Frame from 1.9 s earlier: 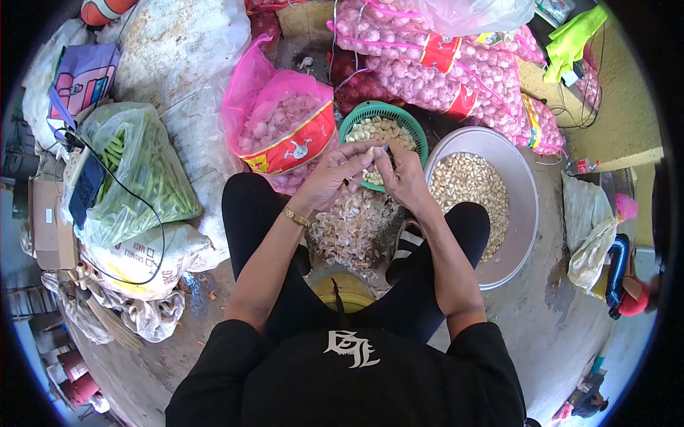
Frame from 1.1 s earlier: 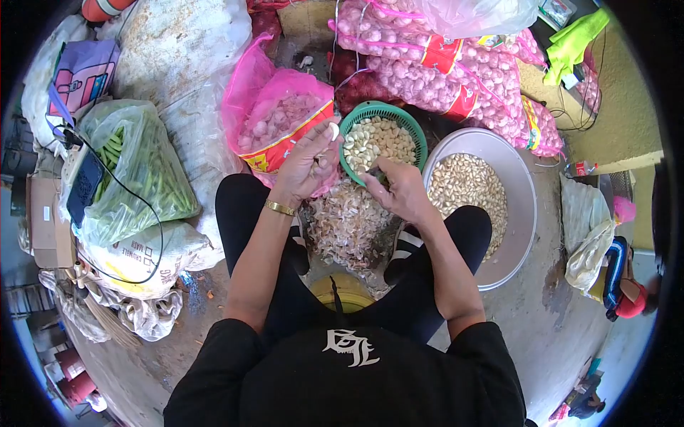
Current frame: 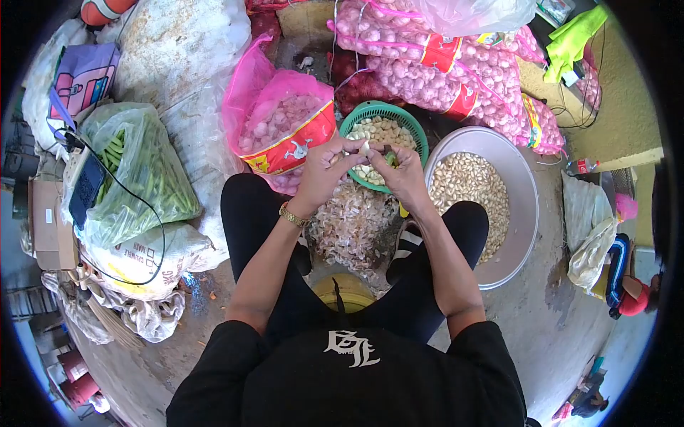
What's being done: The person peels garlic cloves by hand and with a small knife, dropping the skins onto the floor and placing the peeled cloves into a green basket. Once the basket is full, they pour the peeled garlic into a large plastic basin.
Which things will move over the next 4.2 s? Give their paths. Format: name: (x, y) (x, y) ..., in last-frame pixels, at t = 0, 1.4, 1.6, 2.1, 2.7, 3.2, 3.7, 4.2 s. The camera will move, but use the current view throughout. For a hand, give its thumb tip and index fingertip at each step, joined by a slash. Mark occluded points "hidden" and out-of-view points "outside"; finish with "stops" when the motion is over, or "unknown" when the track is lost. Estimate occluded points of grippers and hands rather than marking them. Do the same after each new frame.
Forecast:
small knife with yellow-green handle: (392, 162) (389, 160) (387, 161) (390, 160) (392, 160) (388, 161) (400, 157) (377, 172)
left hand: (360, 158)/(363, 144) (354, 148)/(354, 150) (354, 150)/(353, 151) (350, 147)/(351, 150) (342, 144)/(344, 147) (342, 180)/(335, 177) (336, 129)/(356, 132) (344, 129)/(362, 128)
right hand: (368, 153)/(363, 151) (367, 146)/(364, 143) (364, 150)/(365, 145) (363, 152)/(364, 149) (364, 150)/(364, 143) (358, 156)/(360, 147) (378, 149)/(383, 138) (352, 173)/(354, 154)

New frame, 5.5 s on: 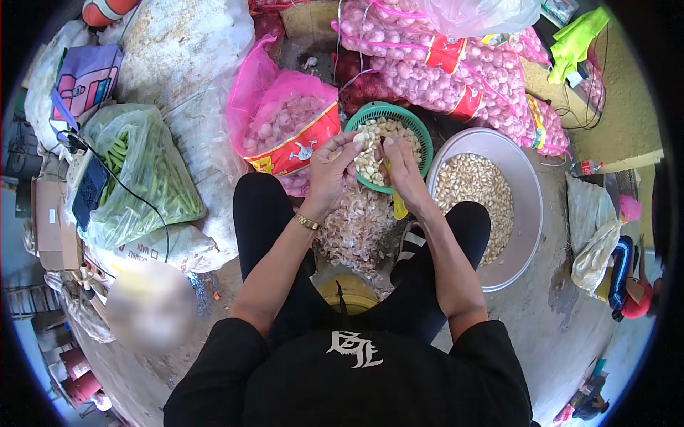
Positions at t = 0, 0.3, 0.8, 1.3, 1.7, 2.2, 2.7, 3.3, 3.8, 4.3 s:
small knife with yellow-green handle: (391, 175) (398, 175) (401, 184) (401, 184) (399, 186) hidden hidden hidden (380, 191) (384, 192)
garlic clove: (360, 140) (369, 143) (375, 147) (374, 148) (372, 149) (368, 153) (362, 151) (361, 157) (339, 138) (341, 140)
left hand: (358, 143)/(358, 136) (366, 150)/(362, 142) (367, 153)/(368, 146) (367, 155)/(368, 147) (367, 159)/(371, 153) (368, 161)/(373, 150) (359, 150)/(360, 150) (351, 152)/(361, 147) (331, 140)/(339, 134) (330, 140)/(339, 129)
right hand: (384, 143)/(378, 148) (385, 139)/(375, 150) (375, 146)/(371, 164) (374, 147)/(372, 160) (372, 147)/(368, 163) (372, 149)/(376, 158) (368, 153)/(370, 162) (363, 169)/(365, 163) (358, 192)/(366, 185) (358, 189)/(368, 181)

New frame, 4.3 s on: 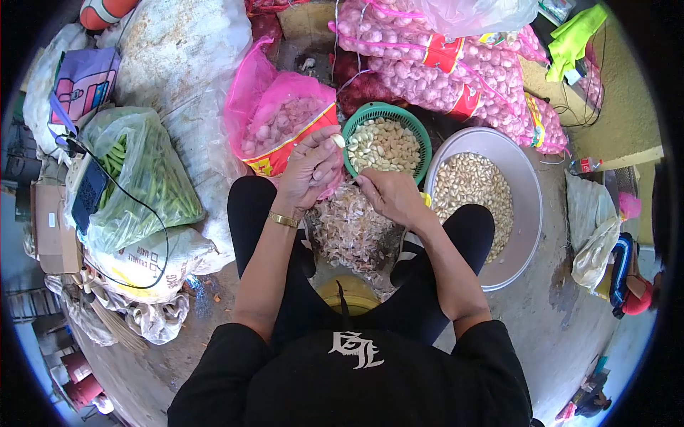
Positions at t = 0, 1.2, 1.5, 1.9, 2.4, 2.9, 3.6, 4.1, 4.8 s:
small knife with yellow-green handle: (383, 192) (401, 165) (402, 164) (403, 164) (396, 165) (399, 165) (393, 165) (398, 162) (386, 190)
garlic clove: (339, 141) (363, 152) (363, 151) (362, 150) (361, 154) (366, 153) (364, 151) (367, 151) (358, 140)
left hand: (328, 141)/(337, 130) (357, 160)/(358, 149) (360, 158)/(359, 149) (359, 157)/(356, 149) (362, 154)/(359, 147) (363, 158)/(369, 146) (361, 158)/(365, 144) (360, 152)/(367, 145) (349, 145)/(359, 133)
right hand: (357, 190)/(367, 182) (375, 157)/(373, 152) (375, 155)/(375, 151) (374, 155)/(376, 153) (373, 156)/(375, 154) (375, 152)/(380, 152) (370, 157)/(374, 152) (374, 150)/(374, 153) (366, 198)/(373, 192)

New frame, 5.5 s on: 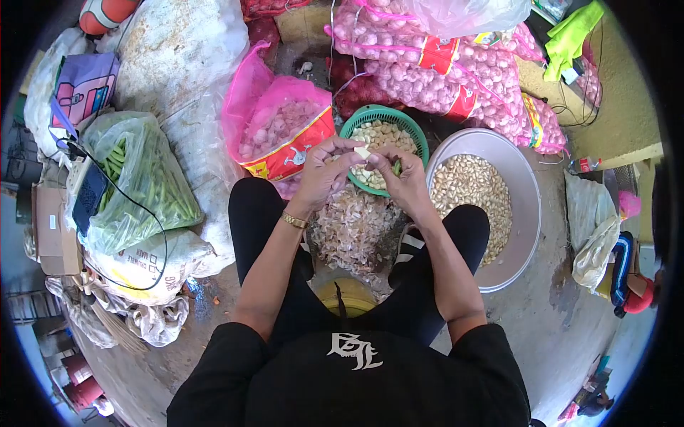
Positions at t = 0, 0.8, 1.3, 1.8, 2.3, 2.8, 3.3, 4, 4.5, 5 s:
small knife with yellow-green handle: (397, 168) (395, 163) (399, 162) (393, 166) (391, 160) (388, 161) (386, 164) stops
left hand: (353, 154)/(360, 147) (355, 151)/(359, 147) (356, 154)/(367, 151) (360, 160)/(371, 154) (363, 157)/(373, 149) (359, 156)/(371, 150) stops
right hand: (371, 158)/(369, 158) (376, 152)/(375, 152) (378, 156)/(386, 145) (370, 167)/(387, 154) (370, 159)/(390, 152) (369, 160)/(388, 158) (367, 163)/(384, 160) (367, 163)/(384, 158) (366, 163)/(384, 162) (367, 162)/(387, 167)

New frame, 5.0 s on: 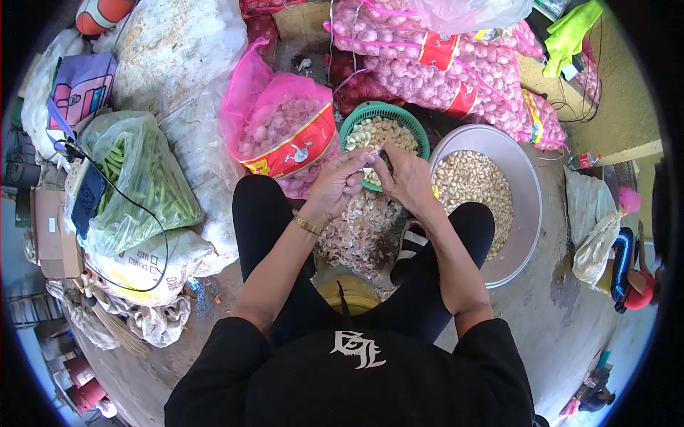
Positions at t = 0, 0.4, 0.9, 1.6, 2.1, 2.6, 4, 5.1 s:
small knife with yellow-green handle: (387, 162) (387, 159) (389, 163) (393, 174) (381, 190) (375, 193) (392, 164) (391, 171)
garlic clove: (374, 154) (371, 150) (370, 149) (348, 133) (341, 131) (345, 132) (371, 158) (374, 164)
left hand: (361, 156)/(371, 150) (357, 151)/(371, 146) (361, 156)/(369, 145) (334, 135)/(350, 125) (332, 135)/(348, 125) (330, 135)/(342, 127) (361, 151)/(375, 148) (365, 157)/(375, 159)
right hand: (370, 159)/(390, 163) (370, 157)/(372, 160) (370, 161)/(385, 163) (370, 177)/(388, 169) (364, 200)/(376, 186) (361, 207)/(366, 190) (368, 173)/(390, 160) (368, 177)/(375, 164)

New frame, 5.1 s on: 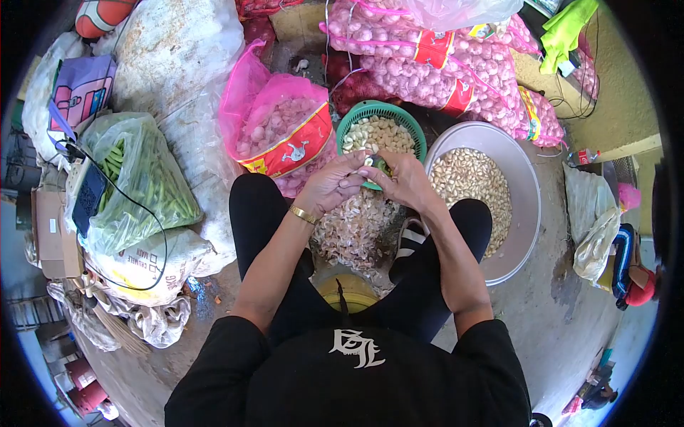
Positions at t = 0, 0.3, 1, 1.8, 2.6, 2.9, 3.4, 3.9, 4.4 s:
small knife with yellow-green handle: (385, 167) (382, 168) (383, 172) (391, 185) (377, 157) (377, 159) (389, 175) (391, 181) hidden
garlic clove: (368, 160) (368, 157) (355, 145) hidden hidden hidden hidden hidden hidden
garlic clove: hidden hidden (347, 165) (335, 162) (352, 149) (354, 154) (356, 146) (360, 150) (357, 152)
left hand: (359, 153)/(369, 155) (358, 153)/(369, 154) (347, 140)/(358, 144) (338, 143)/(346, 135) (343, 142)/(359, 135) (349, 153)/(358, 151) (348, 148)/(353, 141) (355, 147)/(361, 144) (358, 157)/(367, 150)
right hand: (362, 173)/(369, 160) (362, 172)/(366, 156) (362, 174)/(378, 164) (368, 186)/(391, 183) (358, 160)/(362, 147) (364, 158)/(366, 149) (365, 146)/(364, 154) (366, 147)/(368, 168) (362, 149)/(368, 154)

